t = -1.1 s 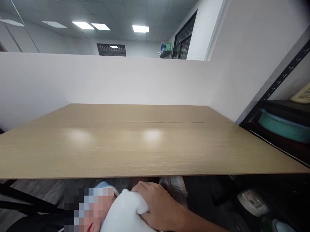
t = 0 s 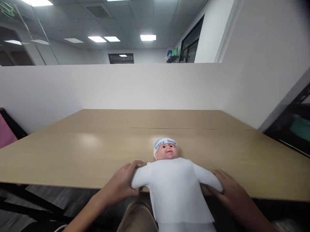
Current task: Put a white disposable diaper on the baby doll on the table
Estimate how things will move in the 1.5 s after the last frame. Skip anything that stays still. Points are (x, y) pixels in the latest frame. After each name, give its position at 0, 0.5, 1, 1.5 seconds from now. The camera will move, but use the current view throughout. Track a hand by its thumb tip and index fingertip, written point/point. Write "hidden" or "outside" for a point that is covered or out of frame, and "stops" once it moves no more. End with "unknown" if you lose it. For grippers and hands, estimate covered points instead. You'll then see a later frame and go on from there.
baby doll in white clothes: (177, 201) (169, 155) (165, 131) (163, 125)
left hand: (135, 190)/(145, 167) (145, 146)/(142, 141) (147, 128)/(142, 125) (145, 125)/(142, 121)
right hand: (205, 182)/(204, 178) (188, 148)/(189, 147) (180, 130)/(180, 126) (178, 125)/(180, 120)

